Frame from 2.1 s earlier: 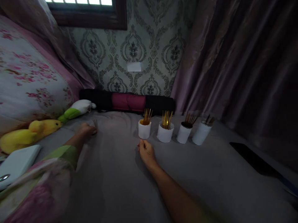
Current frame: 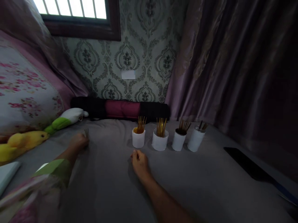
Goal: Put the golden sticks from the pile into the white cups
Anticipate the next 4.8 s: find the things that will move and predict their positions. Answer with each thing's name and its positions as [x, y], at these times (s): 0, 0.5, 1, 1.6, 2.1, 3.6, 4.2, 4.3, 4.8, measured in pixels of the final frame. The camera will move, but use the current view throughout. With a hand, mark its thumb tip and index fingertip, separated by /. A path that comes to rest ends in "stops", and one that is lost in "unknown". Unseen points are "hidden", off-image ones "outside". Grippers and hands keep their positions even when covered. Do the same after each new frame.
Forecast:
golden stick: hidden [88, 132] [96, 136] [107, 142] [112, 147] [128, 151] [129, 152] [129, 152] [130, 150]
left hand: [87, 140]/[85, 142] [90, 134]/[87, 136] [100, 139]/[100, 135] [112, 148]/[113, 145] [121, 162]/[122, 155] [130, 174]/[134, 171] [129, 175]/[133, 170] [129, 174]/[133, 170] [128, 173]/[130, 166]
right hand: [135, 149]/[131, 156] [134, 149]/[130, 156] [134, 150]/[130, 156] [134, 149]/[131, 156] [134, 149]/[130, 156] [129, 147]/[127, 153] [128, 150]/[128, 154] stops

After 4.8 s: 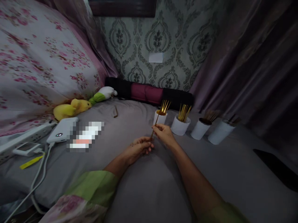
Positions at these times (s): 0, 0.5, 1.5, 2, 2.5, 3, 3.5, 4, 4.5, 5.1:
golden stick: [155, 127] [154, 127] [160, 127] [161, 129] [163, 129] [163, 129] [164, 126] [177, 102] [173, 99] [168, 104]
left hand: [153, 144]/[154, 140] [149, 142]/[151, 138] [150, 141]/[152, 139] [150, 141]/[152, 139] [150, 141]/[152, 140] [150, 139]/[150, 140] [147, 136]/[150, 138] stops
right hand: [153, 127]/[152, 130] [155, 128]/[152, 129] [163, 122]/[161, 124] [171, 118]/[167, 120] [177, 115]/[173, 118] [178, 115]/[175, 119] [177, 112]/[176, 116] [191, 86]/[187, 90] [185, 83]/[181, 87] [175, 92]/[172, 95]

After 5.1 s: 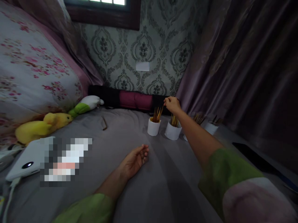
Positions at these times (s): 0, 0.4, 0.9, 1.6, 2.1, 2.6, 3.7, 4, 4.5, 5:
right hand: [166, 99]/[164, 102] [164, 103]/[161, 106] [163, 105]/[160, 108] [162, 107]/[161, 108] [162, 108]/[161, 108] [163, 108]/[162, 107] [161, 112]/[160, 113] [161, 112]/[160, 114] [163, 115]/[161, 116] [166, 117]/[164, 118]

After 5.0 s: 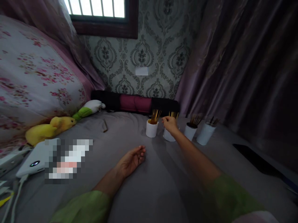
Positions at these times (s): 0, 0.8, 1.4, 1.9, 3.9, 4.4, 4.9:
left hand: [142, 148]/[144, 147] [142, 149]/[144, 147] [142, 146]/[142, 145] [138, 132]/[139, 133] [105, 129]/[105, 128] [106, 127]/[105, 126] unknown
right hand: [163, 118]/[161, 119] [156, 136]/[152, 141] stops

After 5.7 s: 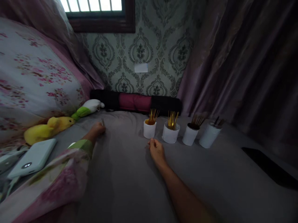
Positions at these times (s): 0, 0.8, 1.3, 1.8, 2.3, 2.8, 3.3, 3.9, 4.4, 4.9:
golden stick: hidden hidden hidden hidden [110, 126] [115, 130] [122, 137] [128, 140] [135, 139] [142, 143]
right hand: [152, 139]/[148, 144] [152, 139]/[148, 144] [152, 139]/[148, 144] [152, 139]/[148, 144] [152, 139]/[148, 144] [152, 139]/[148, 145] [152, 139]/[148, 145] [150, 140]/[147, 145] [145, 139]/[142, 144] [144, 137]/[141, 143]

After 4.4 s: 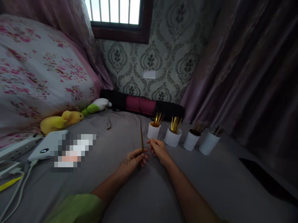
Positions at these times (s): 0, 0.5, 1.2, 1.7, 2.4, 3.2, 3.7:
golden stick: [142, 138] [148, 142] [149, 142] [151, 139] [153, 142] [155, 140] [164, 132]
left hand: [146, 154]/[149, 151] [148, 160]/[153, 156] [148, 160]/[150, 158] [143, 155]/[145, 152] [144, 157]/[146, 153] [143, 153]/[145, 153] [142, 152]/[144, 152]
right hand: [151, 138]/[147, 143] [150, 137]/[146, 142] [147, 140]/[148, 145] [150, 138]/[147, 141] [160, 131]/[158, 133] [168, 125]/[167, 129] [176, 118]/[175, 123]

